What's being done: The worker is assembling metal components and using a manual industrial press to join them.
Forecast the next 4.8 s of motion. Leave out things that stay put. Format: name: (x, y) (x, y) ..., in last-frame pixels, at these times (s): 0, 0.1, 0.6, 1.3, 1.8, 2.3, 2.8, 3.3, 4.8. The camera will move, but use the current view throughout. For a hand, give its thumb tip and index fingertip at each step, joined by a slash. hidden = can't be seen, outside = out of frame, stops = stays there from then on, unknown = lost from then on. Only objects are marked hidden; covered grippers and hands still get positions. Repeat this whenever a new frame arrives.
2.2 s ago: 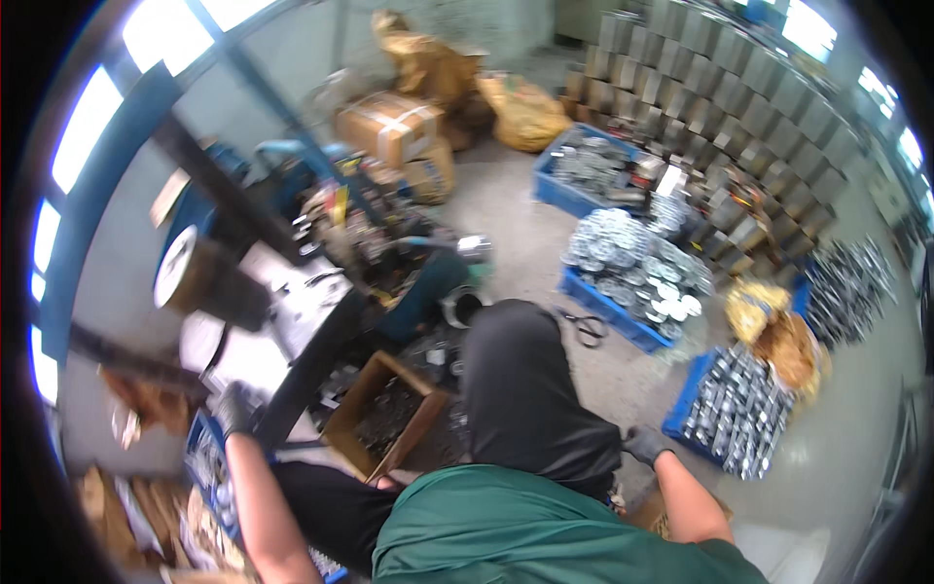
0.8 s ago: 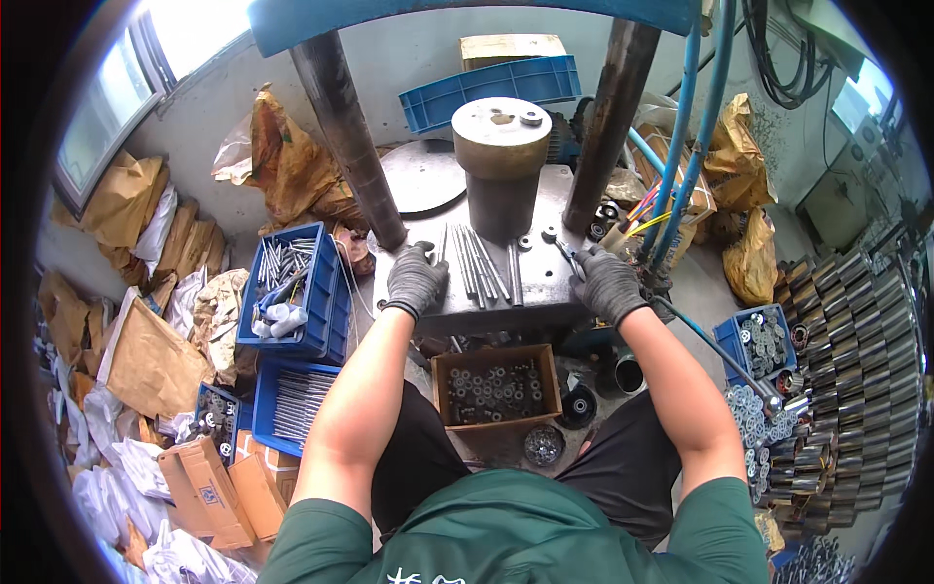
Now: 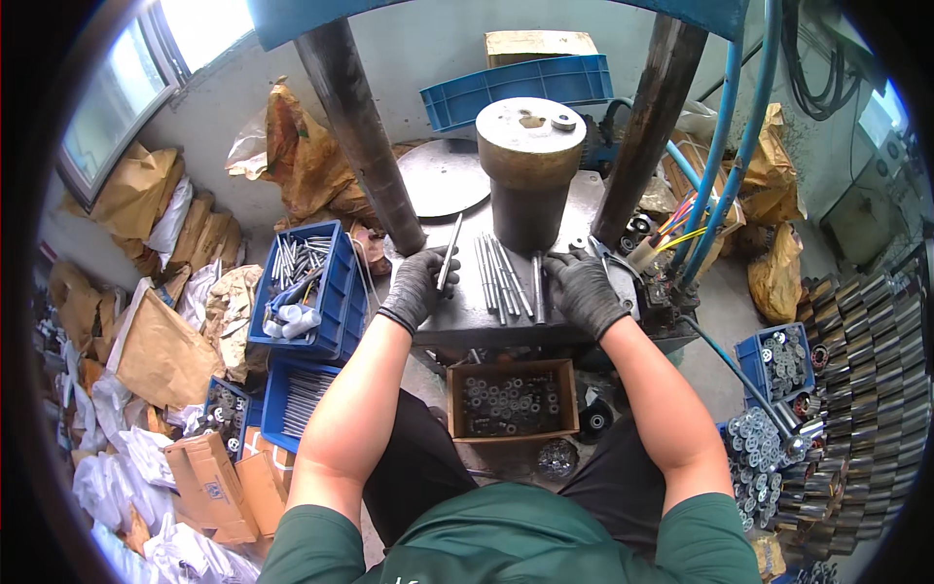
steel shaft: (450, 251) (446, 250) (523, 292) (586, 311) (588, 327) (669, 378) (709, 404) hidden hidden
small metal collar: (561, 285) (563, 289) (570, 310) (596, 287) hidden hidden hidden hidden hidden
left hand: (443, 258)/(452, 251) (440, 256)/(455, 246) (515, 306)/(532, 299) (565, 339)/(573, 341) (541, 329)/(547, 319) (471, 275)/(469, 257) (433, 251)/(425, 238) (437, 254)/(430, 243) (478, 313)/(481, 294)
right hand: (558, 279)/(548, 263) (559, 291)/(555, 281) (574, 315)/(575, 306) (600, 297)/(592, 281) (565, 275)/(551, 278) (557, 281)/(553, 269) (696, 418)/(694, 406) (745, 435)/(745, 431) (716, 426)/(722, 420)

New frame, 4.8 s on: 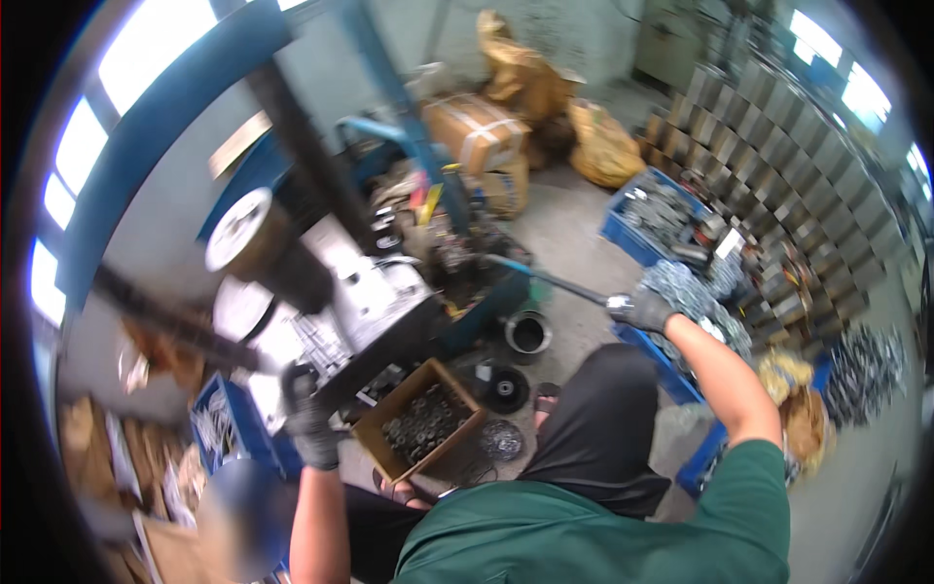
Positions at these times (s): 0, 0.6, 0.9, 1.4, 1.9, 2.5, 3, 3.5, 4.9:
steel shaft: hidden hidden (413, 364) (404, 364) (397, 357) (395, 351) (398, 354) (410, 353) (235, 310)
small metal collar: hidden hidden (419, 369) (400, 359) (389, 351) (384, 341) (386, 343) (394, 339) hidden
round slotted rotor: (619, 305) (400, 346) (380, 309) (291, 249) (255, 216) (264, 212) (264, 212) (254, 212) (236, 225)
steel sleeve tube: (341, 327) (341, 327) (341, 327) (341, 327) (341, 327) (342, 326) (343, 328) (352, 323) (175, 327)
ball-knob press lever: (555, 280) (555, 280) (555, 280) hidden hidden hidden hidden hidden (519, 251)
dark bearing ring: (252, 210) (252, 210) (252, 210) (252, 210) (248, 198) (354, 246) (369, 293) stops
left hand: (309, 382)/(303, 366) (455, 386)/(454, 371) (445, 389)/(446, 379) (426, 373)/(428, 371) (418, 371)/(417, 356) (405, 361)/(406, 346) (406, 358)/(409, 350) (412, 349)/(416, 345) (242, 304)/(211, 294)
right hand: (609, 317)/(616, 307) (394, 375)/(385, 337) (371, 340)/(366, 295) (286, 280)/(276, 238) (245, 214)/(253, 193) (355, 255)/(356, 247) (325, 218)/(317, 212) (241, 239)/(253, 214) (539, 203)/(520, 174)

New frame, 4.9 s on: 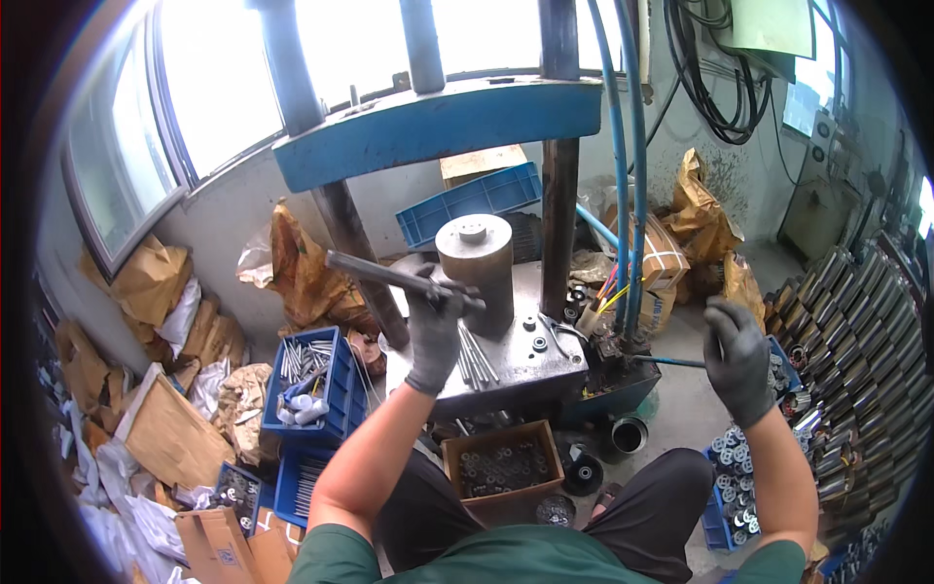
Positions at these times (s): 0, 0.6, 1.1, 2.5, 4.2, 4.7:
steel shaft: (450, 295) (445, 216) (445, 217) (459, 209) (468, 192) (469, 198)
steel sleeve tube: (376, 272) (376, 191) (385, 177) (445, 139) (460, 138) (460, 149)
ball-knob press lever: (679, 362) (672, 320) (673, 320) (674, 342) (662, 400) (660, 381)
left hand: (460, 295)/(433, 271) (442, 207)/(423, 196) (444, 206)/(428, 191) (462, 197)/(456, 179) (476, 196)/(474, 198) (476, 198)/(475, 195)
right hand: (712, 334)/(712, 312) (678, 241)/(679, 235) (675, 240)/(678, 242) (697, 300)/(696, 274) (688, 457)/(696, 457) (705, 406)/(702, 386)

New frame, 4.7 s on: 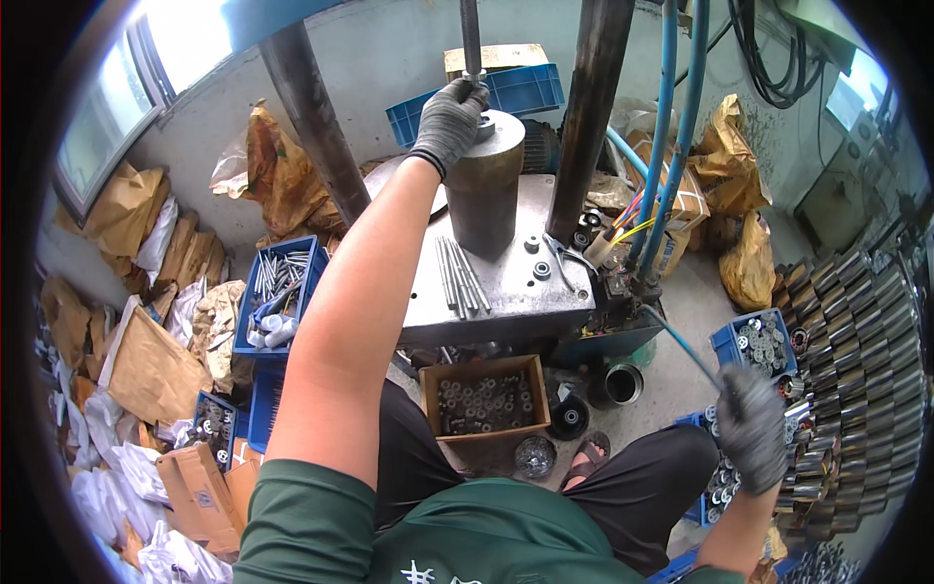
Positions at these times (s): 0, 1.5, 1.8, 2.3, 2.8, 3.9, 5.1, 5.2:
steel shaft: (476, 91) hidden hidden hidden hidden hidden (511, 374) (514, 373)
round slotted rotor: (482, 128) (482, 128) (482, 128) (482, 128) (482, 128) (482, 127) (513, 406) (506, 405)
steel sleeve tube: (470, 35) (468, 39) (467, 40) (468, 41) (468, 43) (465, 43) (496, 284) (496, 284)
ball-knob press lever: (690, 350) (677, 368) (681, 367) (684, 361) (686, 362) (697, 270) (714, 354) (714, 354)
left hand: (484, 90)/(484, 88) (470, 73)/(480, 80) (473, 78)/(479, 86) (473, 81)/(480, 90) (473, 83)/(481, 92) (481, 86)/(483, 81) (519, 353)/(527, 364) (520, 371)/(523, 366)
right hand: (729, 387)/(731, 365) (691, 456)/(694, 450) (696, 448)/(696, 436) (704, 441)/(699, 427) (706, 437)/(700, 424) (743, 180)/(752, 140) (565, 357)/(554, 338) (546, 334)/(536, 319)

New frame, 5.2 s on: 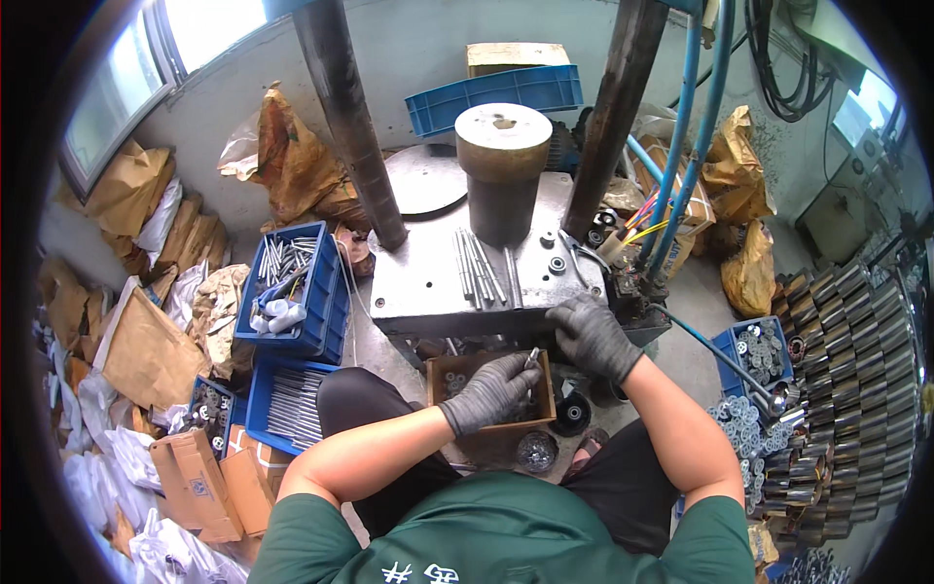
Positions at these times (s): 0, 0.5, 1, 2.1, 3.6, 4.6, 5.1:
steel shaft: (528, 365) (392, 237) (397, 245) (396, 245) (384, 246) stops
round slotted rotor: (518, 397) (411, 235) (418, 248) (412, 242) (402, 244) stops
left hand: (533, 364)/(536, 358) (373, 227)/(377, 233) (383, 233)/(384, 237) (416, 252)/(398, 247) (456, 276)/(447, 254) (441, 287)/(435, 258) (530, 320)/(540, 308)
right hand: (560, 328)/(551, 313) (532, 273)/(524, 261) (526, 273)/(521, 263) (635, 351)/(632, 333) (537, 247)/(536, 232) (549, 265)/(551, 248) (565, 278)/(562, 254)

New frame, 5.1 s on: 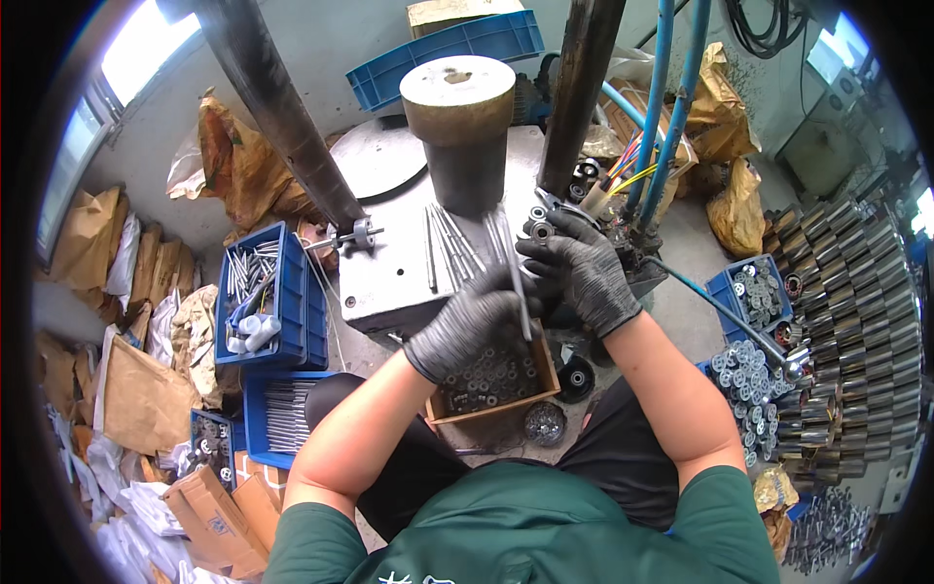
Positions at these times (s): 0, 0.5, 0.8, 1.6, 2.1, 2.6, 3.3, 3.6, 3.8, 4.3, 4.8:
steel shaft: (515, 274) (555, 284) (553, 273) (565, 242) (633, 281) hidden hidden hidden hidden hidden hidden
left hand: (519, 298)/(528, 281) (552, 317)/(555, 299) (541, 316)/(546, 298) (480, 291)/(468, 243) (478, 295)/(476, 245) (431, 239)/(425, 219) (404, 234)/(396, 222) (399, 232)/(390, 221) stops
right hand: (552, 243)/(544, 216) (582, 234)/(567, 217) (576, 230)/(555, 228) (561, 233)/(560, 220) (644, 306)/(638, 291) (764, 434)/(766, 419) (770, 419)/(770, 417) (765, 405)/(768, 406) (760, 397)/(763, 401) (763, 408)/(769, 409) (753, 413)/(764, 419)

